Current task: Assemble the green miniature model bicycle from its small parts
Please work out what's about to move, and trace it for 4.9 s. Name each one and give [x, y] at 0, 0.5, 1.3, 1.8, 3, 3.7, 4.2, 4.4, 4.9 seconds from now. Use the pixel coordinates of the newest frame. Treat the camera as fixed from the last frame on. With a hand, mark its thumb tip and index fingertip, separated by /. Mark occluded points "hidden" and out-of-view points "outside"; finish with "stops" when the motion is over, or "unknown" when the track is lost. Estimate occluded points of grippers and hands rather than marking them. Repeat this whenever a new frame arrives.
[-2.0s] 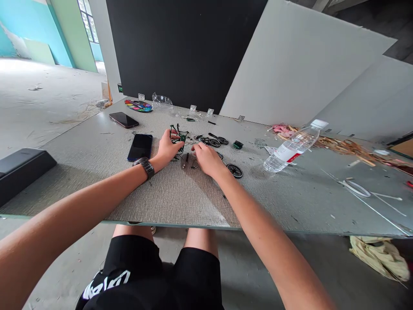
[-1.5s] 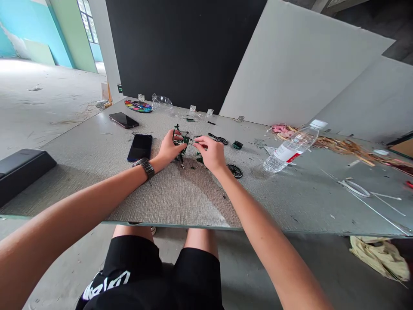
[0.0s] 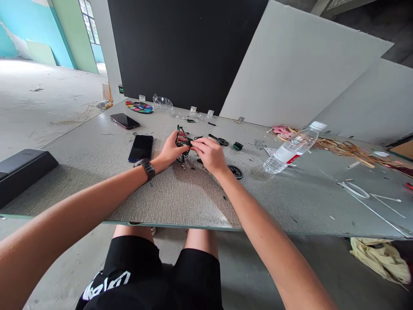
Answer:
green miniature bicycle frame: [183, 142] [182, 142] [180, 137] [179, 137] [178, 136] stops
left hand: [190, 146]/[185, 137] [191, 143]/[185, 139] [185, 139]/[179, 133] [185, 139]/[179, 134] [181, 134]/[175, 129] [180, 135]/[175, 129] [181, 134]/[175, 130] [181, 134]/[175, 130] [178, 132]/[173, 128]
right hand: [192, 147]/[188, 143] [190, 148]/[188, 143] [197, 146]/[194, 147] [200, 159]/[201, 160] [202, 152]/[196, 149] [177, 173]/[174, 162] [194, 161]/[189, 164] [193, 160]/[191, 162] [183, 157]/[179, 158]

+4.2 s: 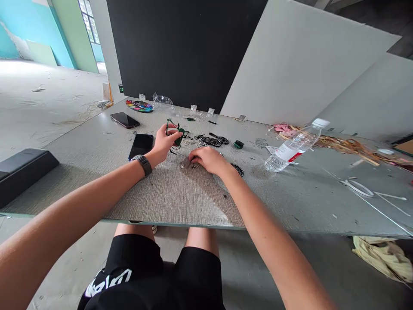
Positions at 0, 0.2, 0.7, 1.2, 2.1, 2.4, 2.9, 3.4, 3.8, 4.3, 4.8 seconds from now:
right hand: [194, 160]/[189, 162] [193, 159]/[191, 161] [183, 156]/[180, 157] [177, 157]/[174, 159] [176, 159]/[172, 161] [177, 160]/[172, 162] [178, 161]/[169, 161] [177, 161]/[169, 163] [177, 161]/[169, 163] [178, 161]/[169, 162] [197, 141]/[188, 139]

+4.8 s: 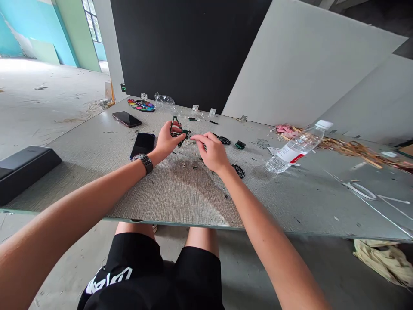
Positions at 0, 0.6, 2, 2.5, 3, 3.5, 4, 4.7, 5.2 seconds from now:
green miniature bicycle frame: [179, 131] [184, 134] [187, 136] [188, 136] [183, 138] [186, 141] [187, 143] [184, 145] [188, 142]
left hand: [185, 136]/[179, 128] [189, 141]/[185, 131] [188, 143]/[187, 134] [189, 143]/[189, 133] [190, 138]/[185, 132] [191, 138]/[189, 134] [195, 141]/[192, 135] [190, 138]/[191, 139] [187, 124]/[198, 136]
right hand: [199, 141]/[190, 139] [198, 140]/[192, 136] [195, 141]/[198, 142] [193, 142]/[199, 143] [201, 137]/[202, 143] [195, 139]/[196, 143] [195, 139]/[198, 145] [191, 145]/[189, 136] [195, 140]/[195, 137]

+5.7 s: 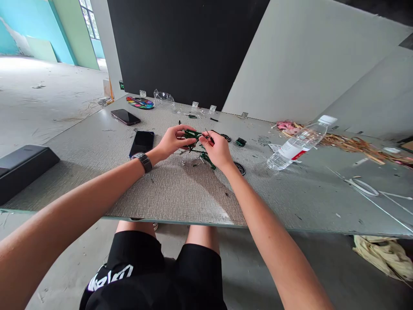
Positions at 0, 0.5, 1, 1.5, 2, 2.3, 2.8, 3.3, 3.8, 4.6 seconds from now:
small dark screwdriver: [208, 136] [208, 138] [208, 139] [207, 144] [209, 144] [209, 143] [208, 140] [207, 136] [203, 142] [204, 144]
left hand: [196, 140]/[196, 132] [193, 136]/[190, 130] [191, 133]/[188, 130] [183, 132]/[180, 131] [183, 133]/[180, 132] [184, 133]/[180, 132] [184, 133]/[181, 132] [189, 136]/[184, 134] [190, 137]/[186, 135] [192, 137]/[189, 134]
right hand: [200, 134]/[200, 138] [200, 135]/[203, 144] [198, 136]/[201, 144] [203, 145]/[201, 147] [203, 146]/[204, 148] [205, 152]/[205, 152] [204, 153]/[202, 153] [199, 136]/[198, 138] [195, 141]/[198, 139] [193, 140]/[196, 142]

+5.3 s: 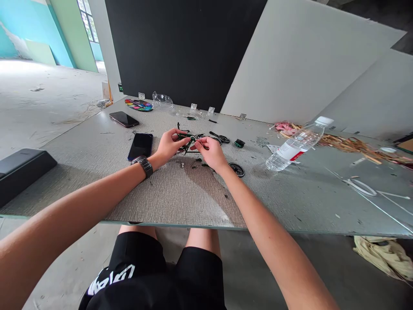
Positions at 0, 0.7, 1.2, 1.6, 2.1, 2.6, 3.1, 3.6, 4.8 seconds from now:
green miniature bicycle frame: [188, 141] [189, 140] [190, 139] [190, 142] [190, 144] [190, 145] [190, 145] [182, 135] [182, 134]
left hand: [191, 139]/[187, 136] [193, 140]/[189, 135] [194, 140]/[190, 135] [194, 144]/[187, 139] [195, 143]/[197, 137] [194, 143]/[197, 138] [194, 142]/[196, 138] [180, 127]/[180, 124] [180, 128]/[180, 125]
right hand: [193, 140]/[196, 144] [194, 139]/[197, 140] [195, 140]/[195, 137] [194, 144]/[195, 141] [196, 145]/[195, 139] [195, 147]/[196, 139] [198, 139]/[199, 139] [203, 141]/[204, 146] [205, 143]/[200, 144]

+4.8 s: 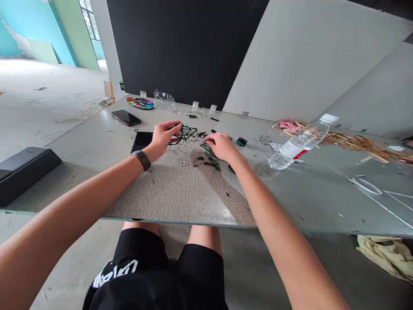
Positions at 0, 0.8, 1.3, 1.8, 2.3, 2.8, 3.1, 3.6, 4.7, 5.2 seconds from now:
right hand: [207, 141]/[201, 143] [190, 141]/[184, 143] [191, 141]/[186, 142] [191, 141]/[186, 143] [191, 141]/[186, 143] [192, 139]/[187, 141] [197, 134]/[190, 136] [189, 127]/[182, 128] [190, 131]/[185, 122] [190, 131]/[186, 125]

